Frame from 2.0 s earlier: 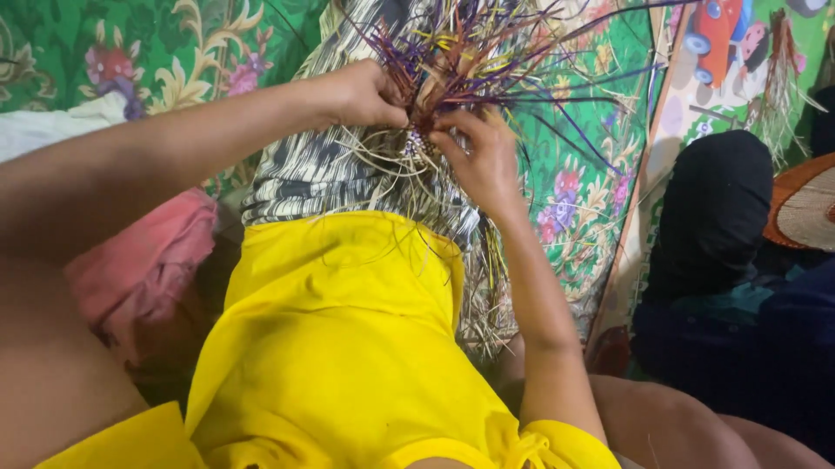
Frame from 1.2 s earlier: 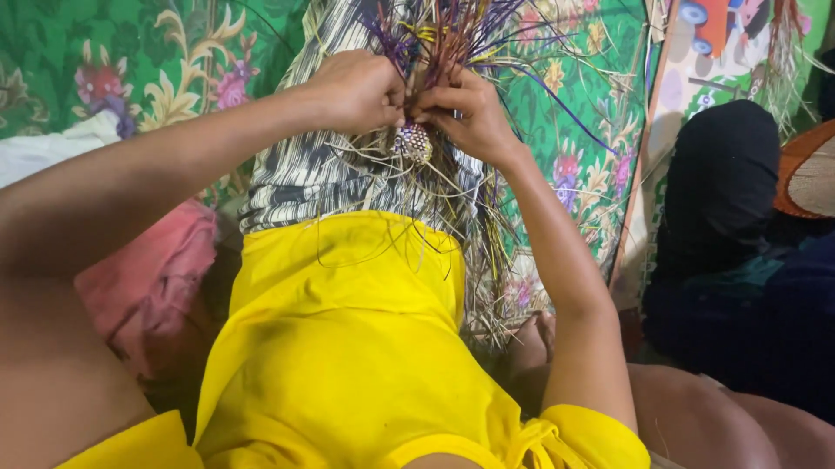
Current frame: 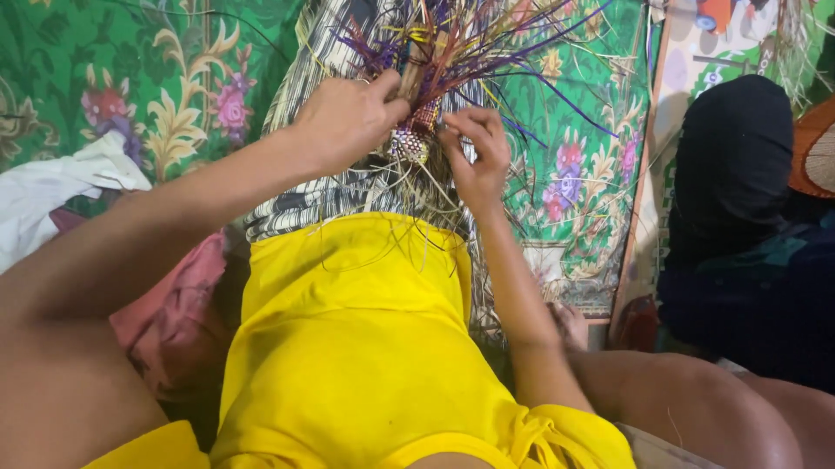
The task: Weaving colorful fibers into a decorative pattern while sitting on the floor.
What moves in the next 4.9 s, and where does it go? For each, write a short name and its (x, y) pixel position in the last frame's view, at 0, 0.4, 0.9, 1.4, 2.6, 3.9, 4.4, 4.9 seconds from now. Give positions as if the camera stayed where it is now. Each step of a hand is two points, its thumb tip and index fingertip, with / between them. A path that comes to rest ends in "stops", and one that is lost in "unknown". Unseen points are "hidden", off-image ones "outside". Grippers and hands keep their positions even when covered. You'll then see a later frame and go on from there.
colorful woven fiber piece on a wooden form: (417, 96) (415, 96) (413, 98) (416, 96) (406, 100) (446, 134) (436, 124) (435, 123)
left hand: (375, 123)/(380, 116) (387, 125)/(392, 116) (385, 122)/(386, 123) (387, 120)/(387, 115) (391, 118)/(380, 119) (411, 161)/(413, 156) (404, 147)/(407, 145) (401, 171)/(417, 163)
right hand: (442, 132)/(448, 117) (429, 140)/(433, 126) (418, 138)/(423, 121) (423, 135)/(420, 121) (411, 137)/(421, 137) (457, 168)/(466, 166) (441, 168)/(444, 153) (443, 149)/(444, 145)

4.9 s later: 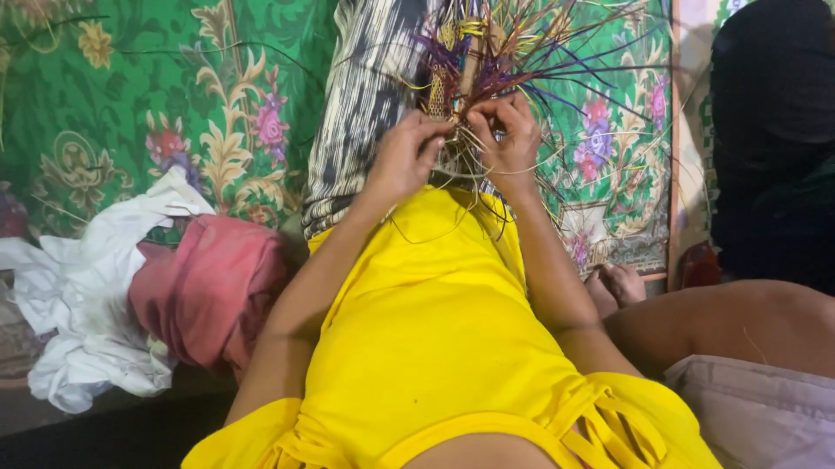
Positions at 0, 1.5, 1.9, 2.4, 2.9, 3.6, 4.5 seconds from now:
colorful woven fiber piece on a wooden form: (462, 89) (453, 84) (454, 82) (451, 81) (444, 75) (442, 76) (439, 82)
left hand: (437, 141)/(451, 131) (438, 105)/(433, 113) (436, 108)/(435, 112) (436, 106)/(435, 109) (422, 103)/(418, 113) (458, 81)/(430, 48) (455, 51)/(425, 64)
right hand: (473, 112)/(473, 108) (470, 106)/(476, 114) (469, 102)/(475, 112) (467, 102)/(469, 107) (458, 98)/(457, 103) (451, 106)/(451, 73) (455, 84)/(464, 73)

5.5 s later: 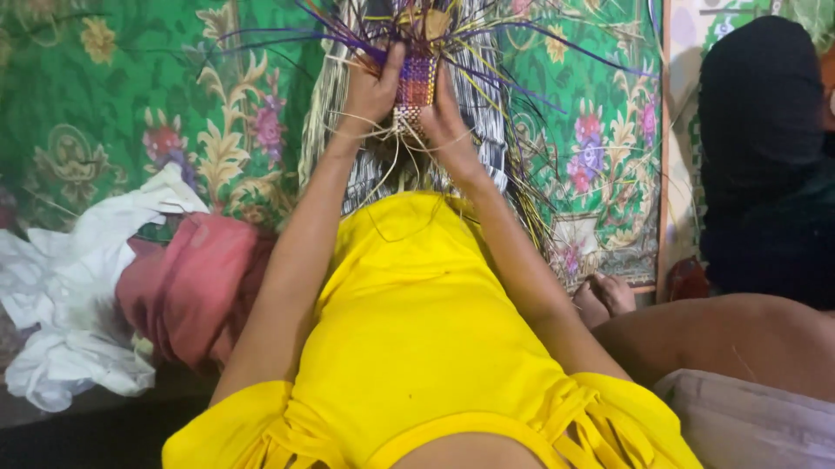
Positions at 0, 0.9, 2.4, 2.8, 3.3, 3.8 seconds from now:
colorful woven fiber piece on a wooden form: (416, 78) (447, 122) (443, 90) (435, 95) (434, 106) (439, 102)
left hand: (404, 47)/(407, 72) (472, 110)/(469, 132) (409, 101)/(402, 110) (425, 109)/(423, 118) (449, 121)/(422, 101) (428, 107)/(425, 114)
right hand: (419, 106)/(443, 64) (535, 86)/(541, 44) (438, 105)/(428, 53) (416, 96)/(432, 89) (448, 118)/(456, 106) (426, 97)/(440, 89)

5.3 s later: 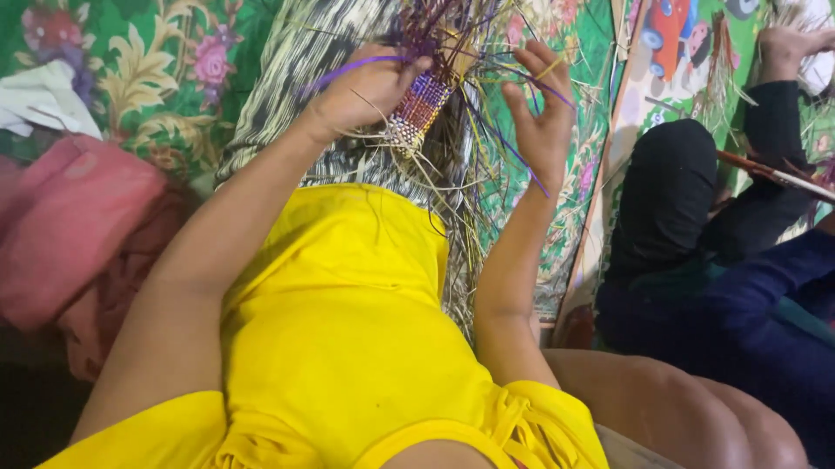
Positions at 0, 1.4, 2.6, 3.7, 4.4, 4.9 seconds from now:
colorful woven fiber piece on a wooden form: (424, 94) (403, 85) (404, 82) (417, 94) (410, 85) (416, 90)
left hand: (431, 61)/(399, 95) (386, 132)/(385, 124) (391, 101)/(391, 89) (409, 101)/(403, 86) (418, 47)/(412, 34) unknown
right hand: (506, 81)/(516, 52) (424, 99)/(414, 74) (425, 98)/(427, 87) (438, 133)/(426, 105) (424, 109)/(435, 68) (455, 119)/(458, 82)

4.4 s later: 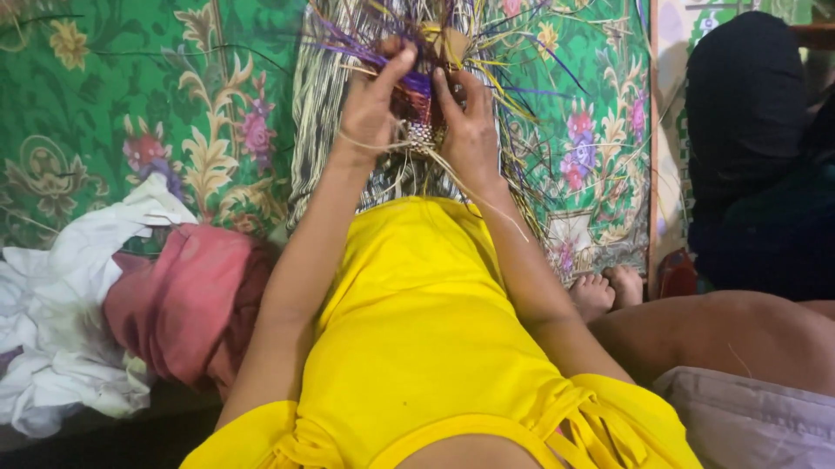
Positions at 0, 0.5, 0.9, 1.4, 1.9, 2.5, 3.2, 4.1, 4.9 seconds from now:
right hand: (441, 108)/(439, 70) (470, 111)/(462, 76) (438, 140)/(437, 103) (409, 151)/(433, 96) (428, 143)/(433, 95) (423, 108)/(413, 103) (439, 102)/(413, 65) (430, 109)/(423, 98) (342, 50)/outside

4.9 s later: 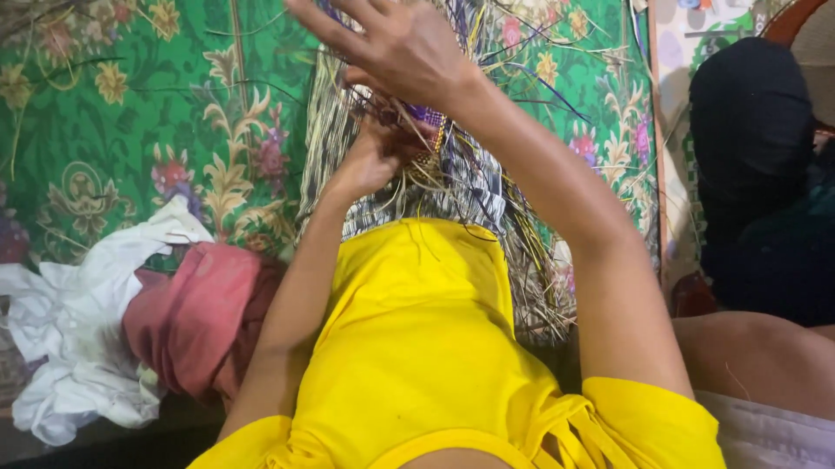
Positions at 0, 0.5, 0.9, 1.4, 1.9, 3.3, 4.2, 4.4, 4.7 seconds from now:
left hand: (409, 153)/(433, 132) (410, 149)/(410, 95) (390, 130)/(412, 92) (405, 127)/(410, 93) (333, 141)/(334, 134) (403, 146)/(407, 139) (413, 115)/(394, 139) (408, 134)/(408, 136) (406, 146)/(405, 138)

